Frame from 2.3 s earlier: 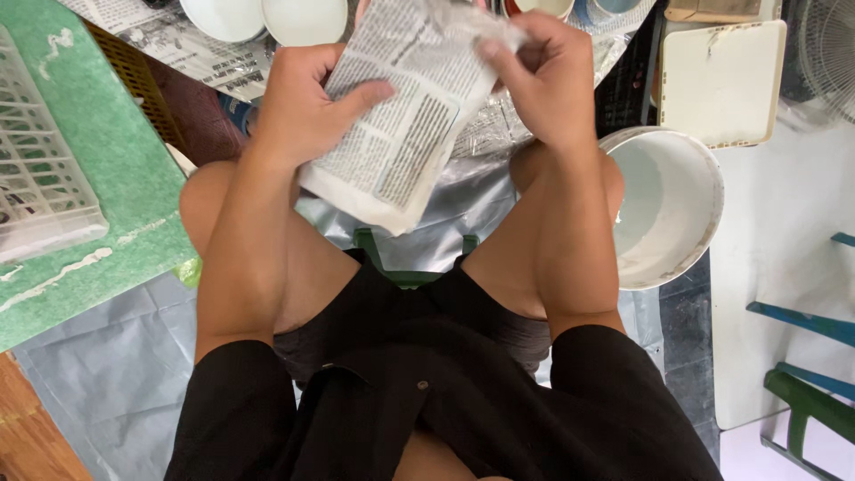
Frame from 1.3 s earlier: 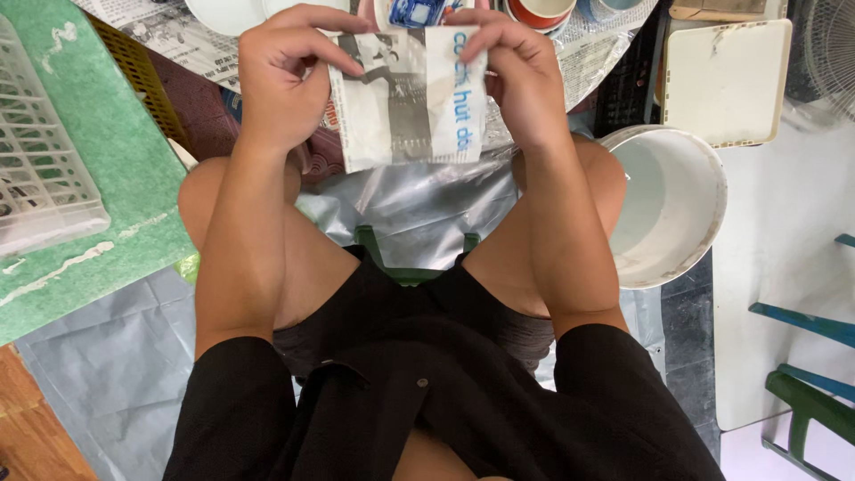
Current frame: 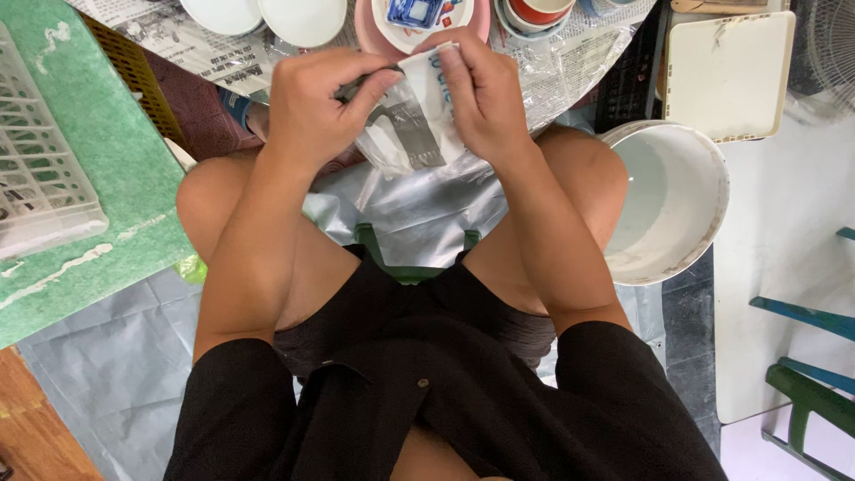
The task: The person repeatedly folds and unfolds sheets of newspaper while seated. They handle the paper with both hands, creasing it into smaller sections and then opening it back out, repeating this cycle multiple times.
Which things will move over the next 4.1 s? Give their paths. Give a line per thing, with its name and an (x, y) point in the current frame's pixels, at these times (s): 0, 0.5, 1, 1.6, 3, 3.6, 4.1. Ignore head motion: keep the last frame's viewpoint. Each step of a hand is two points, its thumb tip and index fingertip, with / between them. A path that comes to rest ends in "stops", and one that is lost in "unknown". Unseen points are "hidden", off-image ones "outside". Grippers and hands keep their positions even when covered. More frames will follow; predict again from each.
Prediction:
newspaper sheet with blue headline: (412, 114) (428, 105) (410, 68) (424, 86) (436, 106) (427, 79) (416, 83)
left hand: (395, 80)/(386, 63) (385, 73)/(360, 66) (389, 48)/(378, 47) (355, 73)/(375, 81) (421, 100)/(412, 85) (414, 82)/(410, 73) (376, 71)/(392, 86)
right hand: (441, 50)/(429, 49) (488, 20)/(472, 18) (435, 70)/(444, 28) (454, 84)/(456, 79) (461, 42)/(466, 35) (428, 81)/(451, 28) (459, 87)/(433, 73)

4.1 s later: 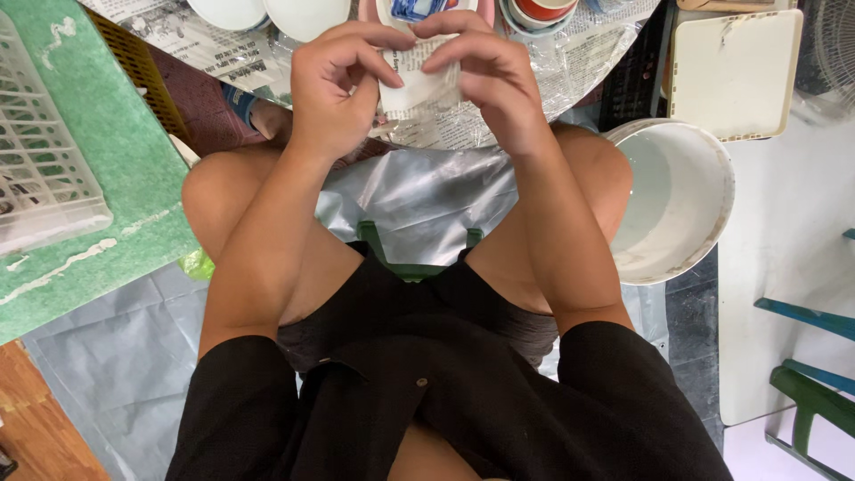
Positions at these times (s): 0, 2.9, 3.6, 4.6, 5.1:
left hand: (378, 65)/(394, 79) outside (288, 171)/(287, 133) (482, 25)/outside outside
right hand: (463, 81)/(437, 67) (330, 149)/(304, 126) (335, 127)/(302, 97) outside outside

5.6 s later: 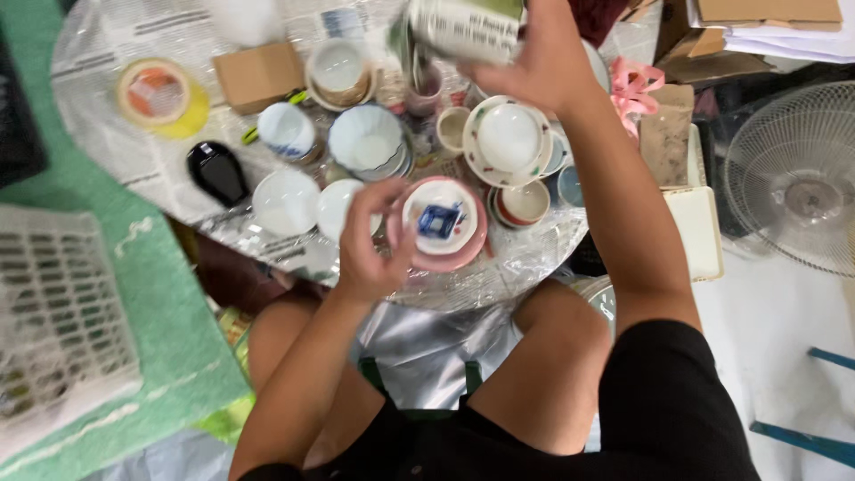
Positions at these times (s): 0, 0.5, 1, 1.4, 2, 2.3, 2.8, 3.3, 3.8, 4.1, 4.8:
newspaper sheet with color photos: (461, 32) (401, 248) (420, 292) (434, 294) (422, 282) (424, 270) (431, 300) (442, 298) (452, 304) (447, 296) (450, 341)
tall blue ceramic cup: hidden hidden hidden hidden hidden hidden hidden (427, 271) (461, 280) (481, 285) (427, 116)
left hand: (410, 222)/(392, 184) (406, 253)/(399, 208) (423, 319)/(415, 262) (431, 313)/(442, 281) (428, 302)/(412, 256) (424, 305)/(399, 240) (437, 314)/(432, 271) (377, 304)/(400, 253) (413, 275)/(442, 265) (411, 272)/(426, 253) (414, 291)/(428, 275)
right hand: (471, 68)/outside (426, 257)/(448, 201) (475, 318)/(473, 286) (429, 343)/(451, 300) (444, 321)/(472, 304) (462, 321)/(472, 303) (474, 300)/(475, 286) (493, 249)/(491, 244) (460, 324)/(475, 282) (476, 334)/(490, 309) unknown

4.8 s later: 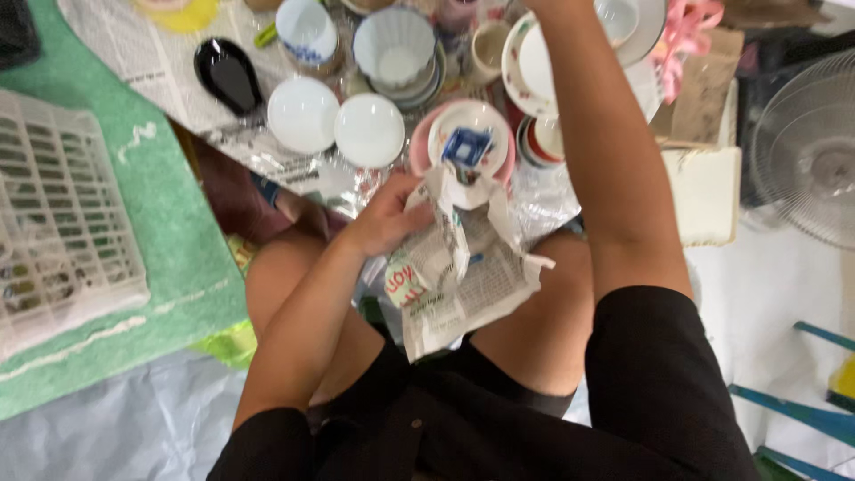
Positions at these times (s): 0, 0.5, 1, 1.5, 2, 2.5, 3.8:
newspaper sheet with color photos: (461, 267) (460, 256) (450, 202) (453, 212) (461, 250) (442, 239) (472, 213)
tall blue ceramic cup: (454, 23) outside outside hidden hidden hidden hidden
left hand: (428, 212)/(443, 199) (418, 190)/(441, 190) (395, 155)/(413, 148) (370, 158)/(395, 121) (420, 225)/(421, 195) (389, 193)/(382, 191) (356, 190)/(372, 174)

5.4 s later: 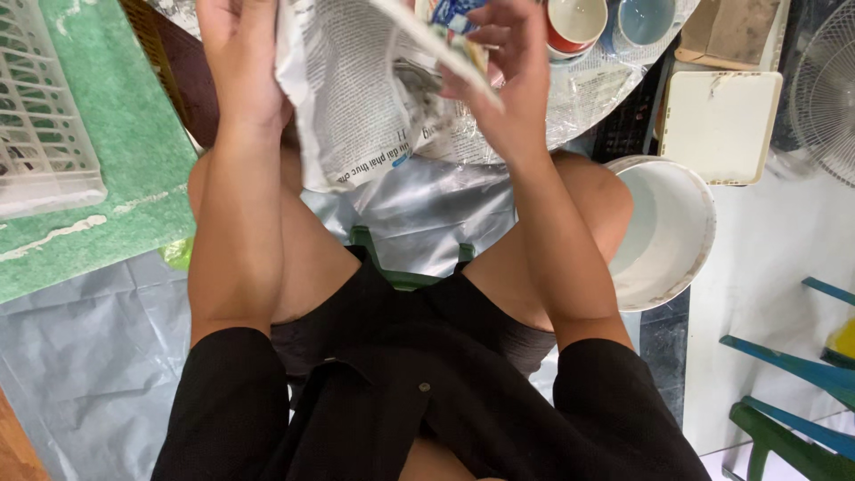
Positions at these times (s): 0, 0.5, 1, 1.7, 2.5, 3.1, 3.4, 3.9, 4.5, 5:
newspaper sheet with color photos: (374, 83) (292, 90) (357, 98) (436, 105) (474, 93) (449, 97) (460, 119) (434, 93) (423, 120) (439, 150)
right hand: (442, 71)/(487, 8) (394, 134)/(388, 116) (441, 98)/(456, 50) (569, 21)/(550, 12) (617, 15)/(594, 18) (540, 57)/(539, 41) (531, 82)/(537, 49) (508, 94)/(550, 4) (481, 106)/(475, 79) (490, 74)/(494, 75)

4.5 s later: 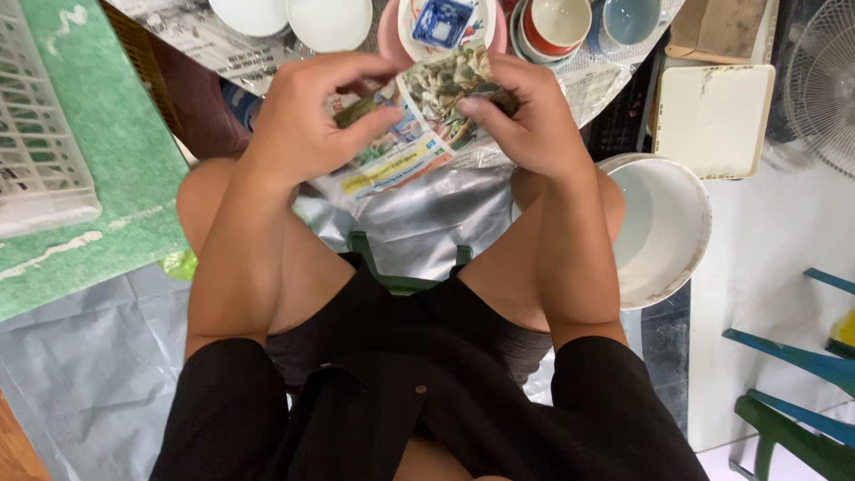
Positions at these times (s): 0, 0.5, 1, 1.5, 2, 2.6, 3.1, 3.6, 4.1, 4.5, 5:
newspaper sheet with color photos: (407, 123) (426, 153) (432, 154) (445, 125) (424, 163) (470, 106) (457, 130) (432, 113) (412, 92) (422, 98) (417, 87)
left hand: (390, 111)/(388, 71) (416, 114)/(410, 101) (419, 115)/(404, 107) (376, 95)/(347, 94) (431, 116)/(412, 107) (391, 108)/(344, 105) (396, 132)/(369, 107) (408, 96)/(401, 85) (383, 52)/(378, 47) (380, 72)/(377, 47) (374, 61)/(361, 36)
right hand: (465, 107)/(458, 80) (473, 75)/(477, 75) (483, 65)/(480, 58) (551, 34)/(542, 34) (476, 70)/(476, 63) (587, 15)/(589, 19) (540, 42)/(543, 38) (482, 93)/(496, 64) (454, 87)/(459, 50) (464, 75)/(467, 56) (445, 109)/(463, 25)

